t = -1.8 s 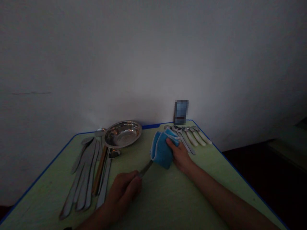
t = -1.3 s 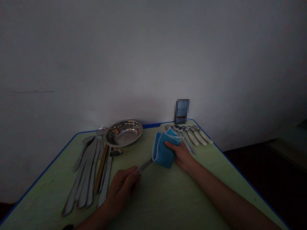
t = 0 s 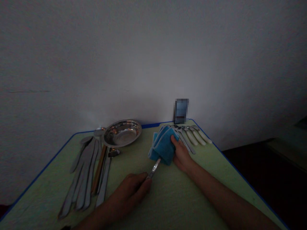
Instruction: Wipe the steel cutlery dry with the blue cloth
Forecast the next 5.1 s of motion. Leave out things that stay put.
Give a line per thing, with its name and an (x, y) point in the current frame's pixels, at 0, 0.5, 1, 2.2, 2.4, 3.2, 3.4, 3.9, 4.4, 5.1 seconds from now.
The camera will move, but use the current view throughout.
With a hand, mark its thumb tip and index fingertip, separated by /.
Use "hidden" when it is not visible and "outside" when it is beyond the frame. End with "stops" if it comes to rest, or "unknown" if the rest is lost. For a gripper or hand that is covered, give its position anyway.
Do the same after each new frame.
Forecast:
steel spoon with round bowl: (157, 164) (161, 165) (156, 165) (153, 162) (152, 163) (156, 165) (150, 164) (154, 165) (156, 170) (158, 165)
left hand: (152, 180)/(147, 194) (153, 183)/(149, 197) (150, 176)/(147, 189) (147, 169)/(146, 185) (145, 169)/(144, 184) (151, 178)/(147, 190) (141, 175)/(135, 190) (148, 178)/(143, 190) (154, 184)/(149, 194) (151, 189)/(142, 199)
right hand: (172, 135)/(168, 135) (171, 135)/(167, 135) (168, 137)/(166, 137) (168, 137)/(165, 137) (167, 138)/(165, 137) (168, 138)/(166, 137) (168, 138)/(165, 138) (168, 138)/(165, 138) (165, 142)/(163, 139) (173, 134)/(168, 135)

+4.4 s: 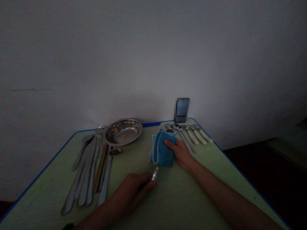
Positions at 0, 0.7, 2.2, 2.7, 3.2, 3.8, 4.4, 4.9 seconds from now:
blue cloth: (163, 149) (164, 144) (165, 145) (162, 149) (167, 142) (166, 143) (163, 148) (163, 148)
steel spoon with round bowl: (157, 169) (159, 164) (158, 161) (154, 166) (159, 161) (157, 160) (154, 165) (154, 165)
left hand: (155, 182)/(150, 193) (152, 188)/(143, 198) (151, 174)/(149, 185) (151, 174)/(149, 185) (149, 179)/(147, 190) (151, 172)/(149, 180) (150, 172)/(149, 178) (149, 174)/(149, 180)
right hand: (166, 141)/(164, 138) (174, 133)/(169, 134) (169, 137)/(166, 137) (166, 140)/(163, 139) (174, 134)/(171, 133) (170, 136)/(168, 134) (167, 139)/(165, 137) (168, 139)/(165, 137)

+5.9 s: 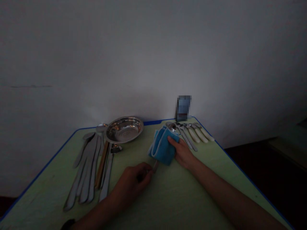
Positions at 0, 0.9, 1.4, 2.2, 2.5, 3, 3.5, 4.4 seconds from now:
blue cloth: (164, 146) (163, 146) (166, 143) (165, 145) (166, 144) (167, 144) (163, 149) (180, 186)
steel spoon with round bowl: (156, 165) (155, 165) (152, 160) (154, 162) (159, 165) (159, 163) (160, 169) (155, 172)
left hand: (151, 173)/(152, 177) (151, 174)/(152, 179) (143, 167)/(144, 175) (145, 175)/(137, 190) (156, 181)/(149, 190) (154, 176)/(156, 183) (156, 177)/(151, 182) (154, 182)/(154, 162)
right hand: (168, 137)/(166, 136) (169, 138)/(166, 136) (170, 136)/(168, 134) (171, 135)/(167, 136) (170, 135)/(168, 135) (172, 134)/(169, 134) (167, 139)/(164, 140) (167, 180)/(169, 182)

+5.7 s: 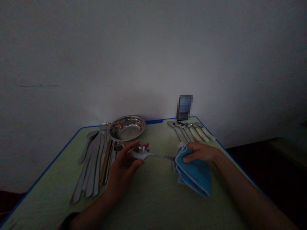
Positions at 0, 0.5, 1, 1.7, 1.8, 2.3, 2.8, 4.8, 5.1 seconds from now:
blue cloth: (193, 172) (176, 180) (168, 144) (172, 142) (173, 142) (172, 147) (172, 140) (171, 141) (167, 145)
steel spoon with round bowl: (163, 157) (156, 159) (163, 164) (159, 162) (159, 161) (160, 161) (163, 158) (160, 158) (157, 160)
left hand: (145, 158)/(140, 143) (148, 162)/(156, 147) (152, 160)/(159, 162) (155, 172)/(151, 184) (155, 173)/(151, 186) (156, 170)/(153, 183) (156, 170)/(153, 183) (154, 168)/(151, 181) (154, 167)/(151, 180)
right hand: (184, 162)/(184, 166) (166, 168)/(166, 171) (176, 134)/(171, 135) (175, 134)/(173, 133) (175, 134)/(175, 131) (174, 140)/(173, 134) (176, 133)/(172, 132) (175, 137)/(171, 137) (172, 138)/(169, 138)

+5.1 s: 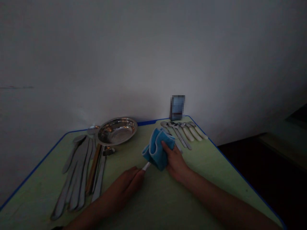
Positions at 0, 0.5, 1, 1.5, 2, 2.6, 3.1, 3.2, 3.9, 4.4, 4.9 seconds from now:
blue cloth: (158, 149) (165, 139) (161, 145) (160, 145) (158, 151) (174, 179) (177, 179) (174, 182) (159, 183) (162, 145) (167, 143)
steel spoon with round bowl: (148, 165) (152, 160) (151, 161) (151, 163) (162, 126) (148, 166) (151, 163) (149, 164) (183, 188) (157, 172) (151, 157)
left hand: (144, 173)/(141, 186) (143, 173)/(140, 188) (144, 174)/(141, 187) (144, 175)/(144, 187) (145, 172)/(140, 174) (141, 171)/(139, 154) (137, 166)/(134, 148) (140, 170)/(137, 149) (138, 172)/(149, 155) (152, 179)/(153, 176) (139, 170)/(134, 186)
right hand: (162, 141)/(160, 141) (170, 134)/(168, 134) (167, 139)/(161, 142) (167, 137)/(163, 137) (161, 143)/(156, 148) (168, 172)/(170, 178) (172, 168)/(177, 175) (168, 172)/(175, 178) (151, 170)/(154, 177) (166, 138)/(164, 136) (169, 137)/(167, 133)

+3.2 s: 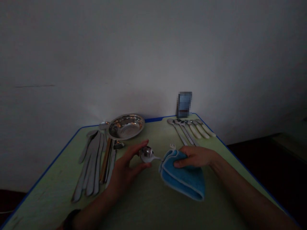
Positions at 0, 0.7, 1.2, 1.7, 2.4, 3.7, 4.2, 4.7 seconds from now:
blue cloth: (183, 176) (168, 176) (170, 140) (176, 138) (176, 139) (162, 152) (172, 141) (171, 142)
steel spoon with round bowl: (158, 158) (192, 182) (166, 166) (159, 151) (164, 154) (171, 130) (158, 157) (155, 155)
left hand: (150, 162)/(146, 143) (149, 164)/(158, 149) (161, 172)/(162, 169) (149, 163)/(145, 177) (155, 166)/(151, 180) (158, 169)/(154, 181) (155, 166)/(150, 180) (149, 160)/(152, 173)
right hand: (177, 166)/(183, 172) (161, 163)/(163, 170) (174, 133)/(173, 132) (178, 133)/(176, 128) (181, 130)/(176, 132) (166, 141)/(164, 144) (175, 132)/(173, 133) (171, 135)/(169, 133)

